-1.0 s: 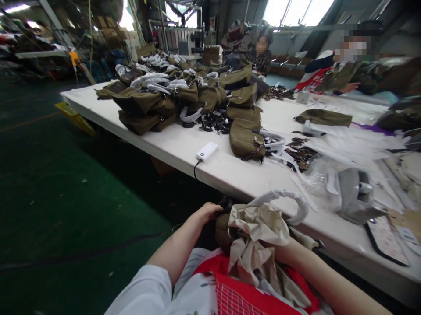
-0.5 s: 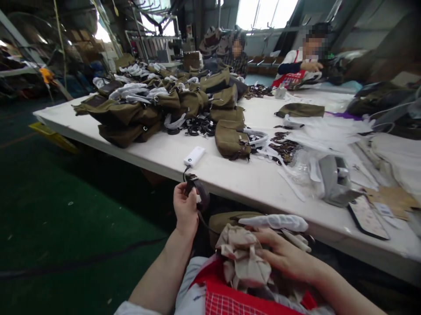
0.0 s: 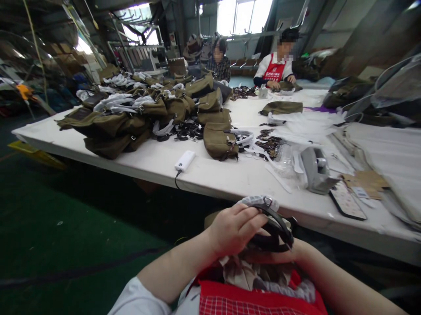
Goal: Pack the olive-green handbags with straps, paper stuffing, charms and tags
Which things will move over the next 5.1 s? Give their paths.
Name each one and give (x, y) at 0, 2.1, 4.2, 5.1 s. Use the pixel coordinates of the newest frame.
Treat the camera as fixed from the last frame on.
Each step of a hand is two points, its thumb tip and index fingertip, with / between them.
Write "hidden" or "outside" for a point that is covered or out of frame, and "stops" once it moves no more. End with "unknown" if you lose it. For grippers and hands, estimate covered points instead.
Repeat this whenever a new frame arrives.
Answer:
olive-green handbag with wrapped handles: (247, 236) (249, 236) (249, 222) (243, 221)
crumpled paper stuffing: (245, 270) (257, 255) (251, 234) hidden
left hand: (255, 227)/(265, 219) (235, 248)/(237, 248) (239, 217)/(238, 214) (226, 227)/(215, 202)
right hand: (257, 261)/(242, 239) (250, 224)/(256, 230) (243, 207)/(240, 207) (229, 225)/(218, 213)

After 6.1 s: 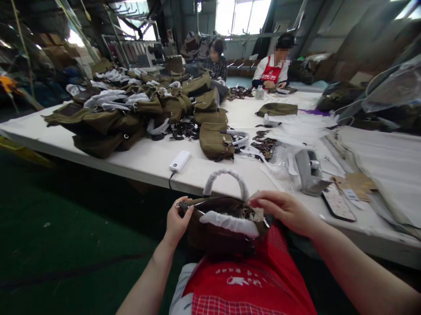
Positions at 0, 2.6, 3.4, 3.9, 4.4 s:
olive-green handbag with wrapped handles: (225, 229) (211, 232) (234, 230) (236, 230) (236, 214)
left hand: (193, 206)/(188, 198) (238, 227)/(236, 226) (205, 227)/(200, 205) (204, 207)/(212, 208) (236, 178)/(246, 179)
right hand: (255, 204)/(248, 206) (235, 206)/(237, 209) (221, 230)/(211, 218) unknown

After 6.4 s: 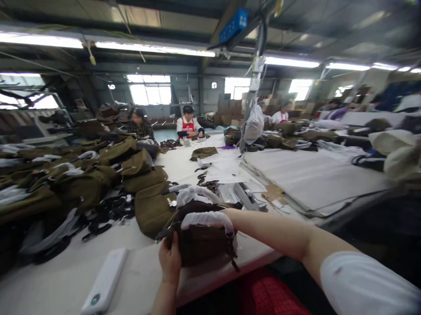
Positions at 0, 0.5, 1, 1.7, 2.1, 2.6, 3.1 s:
olive-green handbag with wrapped handles: (201, 241) (182, 235) stops
large sheet of stuffing paper: (303, 175) (303, 175) (331, 171) (327, 171) (328, 168) (353, 183) (409, 250)

